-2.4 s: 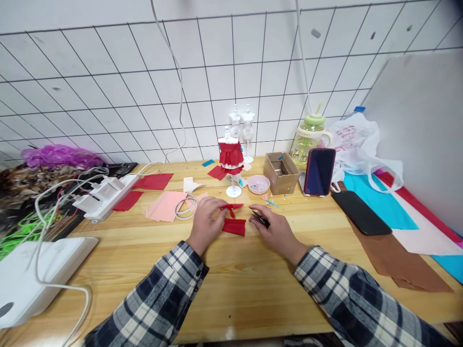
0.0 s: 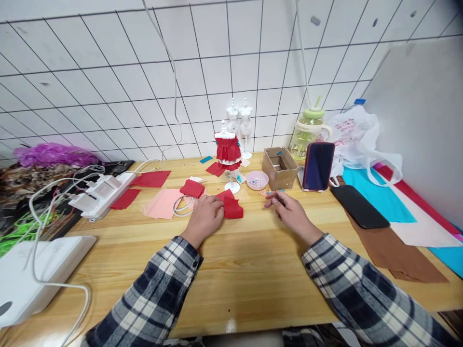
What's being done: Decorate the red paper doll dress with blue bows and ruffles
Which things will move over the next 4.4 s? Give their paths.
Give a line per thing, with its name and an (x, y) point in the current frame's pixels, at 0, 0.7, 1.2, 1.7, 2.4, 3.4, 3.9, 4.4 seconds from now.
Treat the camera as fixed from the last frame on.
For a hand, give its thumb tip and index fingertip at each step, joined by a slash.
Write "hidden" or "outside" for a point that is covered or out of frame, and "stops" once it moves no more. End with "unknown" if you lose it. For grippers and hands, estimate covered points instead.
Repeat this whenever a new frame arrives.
long red paper strip: (231, 205) (241, 215) (253, 227) (251, 230) stops
black thread snips: (274, 198) (259, 225) (263, 206) (259, 198) (260, 199) (270, 201) stops
thin white tape roll: (185, 204) (185, 204) (185, 204) (185, 204) (202, 196) (237, 213) (236, 214) (243, 215)
left hand: (222, 209)/(226, 208) (234, 218)/(242, 211) (248, 242)/(253, 219) (225, 208)/(224, 203) (203, 198)/(203, 201) (245, 228)/(249, 224) (246, 224)/(249, 222) (241, 222)/(244, 221)
right hand: (272, 199)/(267, 198) (259, 228)/(247, 225) (263, 211)/(256, 198) (264, 203)/(259, 191) (262, 208)/(253, 202) (247, 224)/(247, 215) (250, 220)/(251, 218) (257, 212)/(255, 213)

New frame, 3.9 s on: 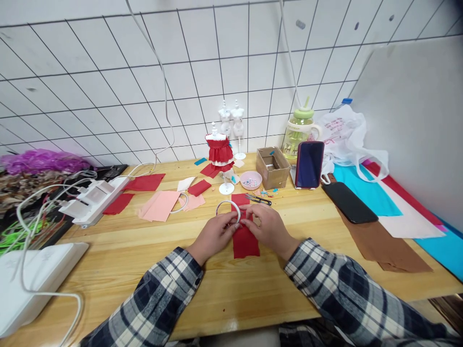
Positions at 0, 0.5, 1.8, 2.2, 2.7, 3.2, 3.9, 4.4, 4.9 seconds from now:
thin white tape roll: (229, 214) (236, 215) (193, 200) stops
short white tape strip: hidden hidden (240, 220) (241, 219) (240, 209) (242, 216) stops
left hand: (239, 224)/(243, 221) (235, 222)/(238, 221) (216, 207)/(219, 203) (236, 222)/(236, 224) (232, 217)/(242, 213) (242, 227)/(248, 218) (232, 220)/(237, 222) stops
right hand: (243, 220)/(244, 218) (250, 212)/(248, 212) (248, 218)/(250, 221) (248, 217)/(249, 219) (246, 218)/(242, 214) (246, 218)/(244, 218) (241, 222)/(235, 221) (240, 222)/(237, 221) (249, 214)/(250, 216)

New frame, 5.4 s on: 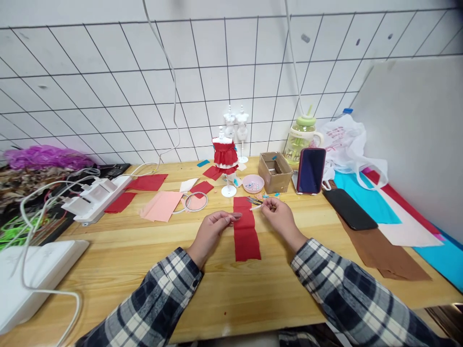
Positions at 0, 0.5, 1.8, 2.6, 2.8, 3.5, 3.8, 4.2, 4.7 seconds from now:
long red paper strip: (246, 229) (246, 229) (246, 229) (246, 229) (246, 229) (239, 225) (238, 219) (240, 215) (239, 212)
short white tape strip: (257, 206) (275, 173) hidden hidden hidden hidden hidden hidden hidden
left hand: (232, 219)/(233, 220) (231, 220)/(232, 222) (240, 225)/(247, 218) (269, 235)/(268, 221) (263, 232)/(266, 221) (237, 225)/(239, 210) (241, 242)/(240, 238) (240, 240)/(239, 241) (240, 237)/(237, 239)
right hand: (262, 206)/(262, 209) (282, 170)/(281, 169) (255, 217)/(252, 219) (278, 211)/(277, 213) (276, 208)/(273, 207) (243, 243)/(243, 236) (246, 242)/(244, 236) (245, 240)/(247, 241) (245, 237)/(249, 239)

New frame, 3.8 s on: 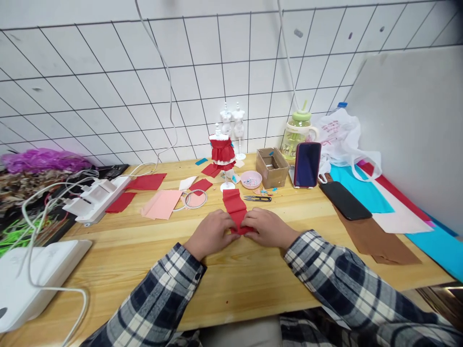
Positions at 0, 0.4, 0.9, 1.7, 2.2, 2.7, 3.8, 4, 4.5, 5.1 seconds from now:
left hand: (240, 235)/(240, 231) (240, 233)/(239, 234) (239, 230)/(237, 233) (241, 228)/(240, 231) stops
right hand: (246, 235)/(243, 229) (245, 233)/(247, 234) (245, 230)/(248, 232) (246, 227)/(248, 229) stops

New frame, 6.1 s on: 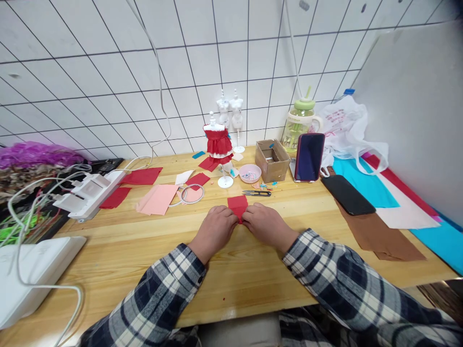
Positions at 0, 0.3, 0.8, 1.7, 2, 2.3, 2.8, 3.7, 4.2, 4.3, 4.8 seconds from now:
long red paper strip: (238, 207) (239, 208) (240, 210) (240, 212) (241, 214) (240, 215) (240, 217) stops

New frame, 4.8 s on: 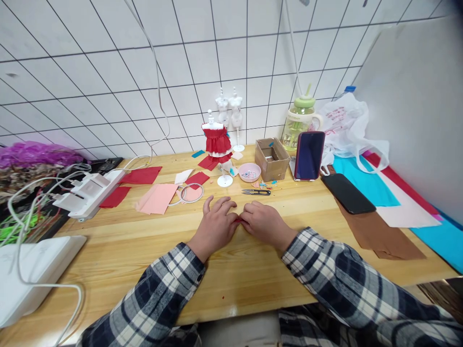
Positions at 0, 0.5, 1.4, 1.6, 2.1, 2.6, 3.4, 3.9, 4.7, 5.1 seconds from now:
long red paper strip: (239, 219) (237, 216) (232, 205) (235, 204) (237, 204) (239, 205) (240, 208) (235, 204) (251, 240) (245, 231)
left hand: (238, 221)/(239, 222) (232, 220)/(233, 220) (231, 211)/(230, 214) (235, 211)/(233, 214) (237, 211)/(234, 214) (240, 212)/(237, 214) (237, 213)/(235, 213) (235, 209)/(234, 209) (240, 236)/(253, 239) (238, 228)/(240, 229)
right hand: (241, 221)/(244, 221) (257, 203)/(256, 199) (248, 210)/(248, 211) (236, 215)/(236, 216) (237, 209)/(238, 210) (236, 211)/(239, 212) (234, 214)/(240, 215) (238, 216)/(237, 208) (248, 231)/(247, 222) (248, 223)/(245, 223)

